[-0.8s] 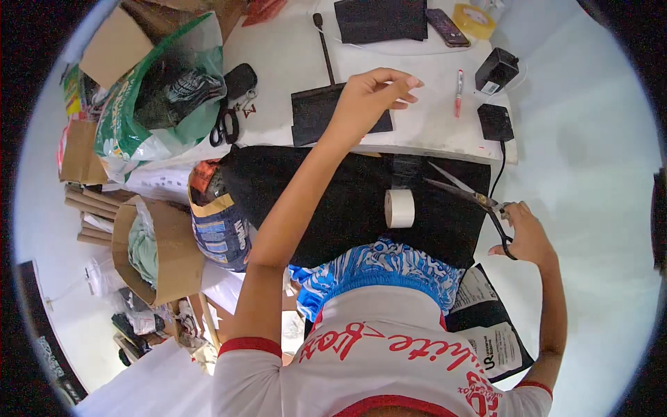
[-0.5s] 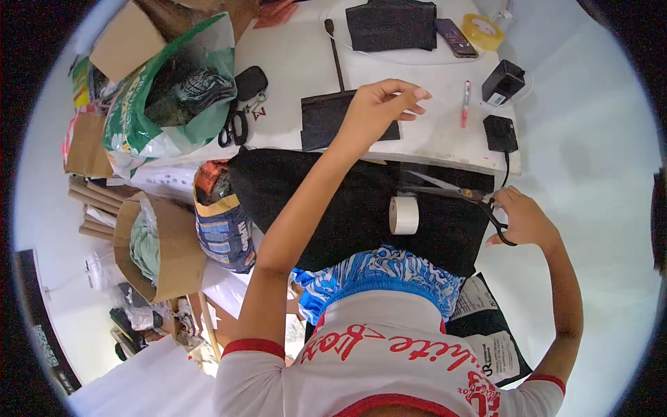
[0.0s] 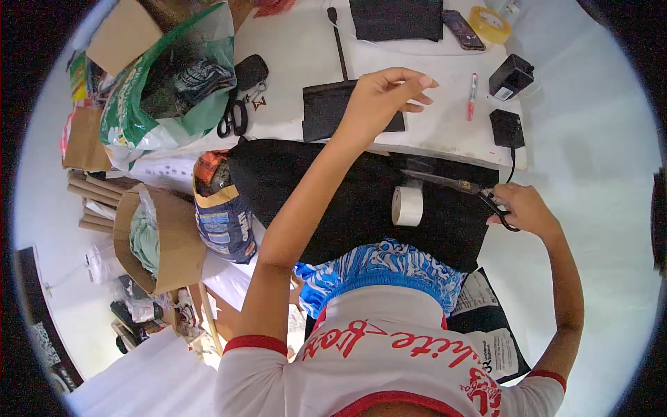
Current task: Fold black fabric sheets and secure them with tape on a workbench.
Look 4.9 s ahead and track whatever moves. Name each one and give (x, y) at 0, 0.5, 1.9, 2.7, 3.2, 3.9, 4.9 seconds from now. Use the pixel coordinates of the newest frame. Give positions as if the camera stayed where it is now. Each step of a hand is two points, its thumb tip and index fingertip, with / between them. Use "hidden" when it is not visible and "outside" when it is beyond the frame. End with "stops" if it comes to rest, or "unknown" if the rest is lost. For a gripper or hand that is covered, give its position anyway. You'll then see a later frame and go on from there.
large metal scissors: (471, 189) (452, 216) hidden (447, 218) (447, 218) hidden hidden
strip of clear tape: (417, 136) (410, 121) (353, 115) (396, 117) (346, 103) (337, 84) (337, 86)
left hand: (425, 83)/(433, 87) (402, 66)/(414, 72) (284, 106)/(301, 99) (325, 129)/(344, 120) (300, 111)/(298, 108) (297, 89)/(289, 91) (298, 90)/(289, 96)
right hand: (490, 228)/(504, 200) (467, 255)/(472, 233) (407, 137)/(407, 137) (447, 97)/(443, 90) (400, 96)/(402, 85) (388, 76)/(400, 61) (386, 78)/(394, 67)

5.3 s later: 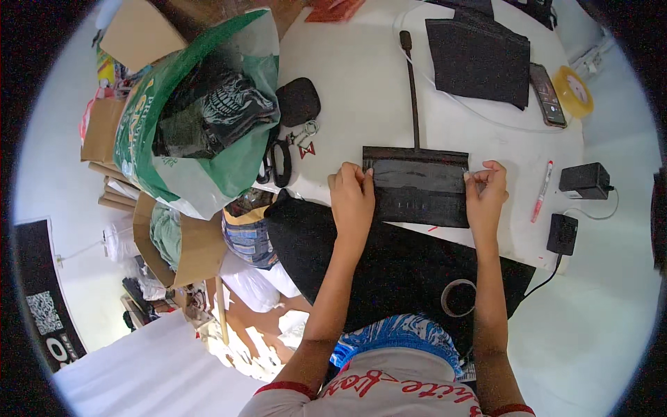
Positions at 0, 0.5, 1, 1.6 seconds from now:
strip of clear tape: (419, 175) (427, 176) (429, 176) (437, 177)
left hand: (373, 175)/(360, 177) (405, 194)/(401, 169) (449, 202)/(453, 172) (472, 212)/(481, 176)
right hand: (469, 177)/(483, 163) (472, 175)/(485, 164) (480, 175)/(494, 163) (490, 178)/(504, 168)

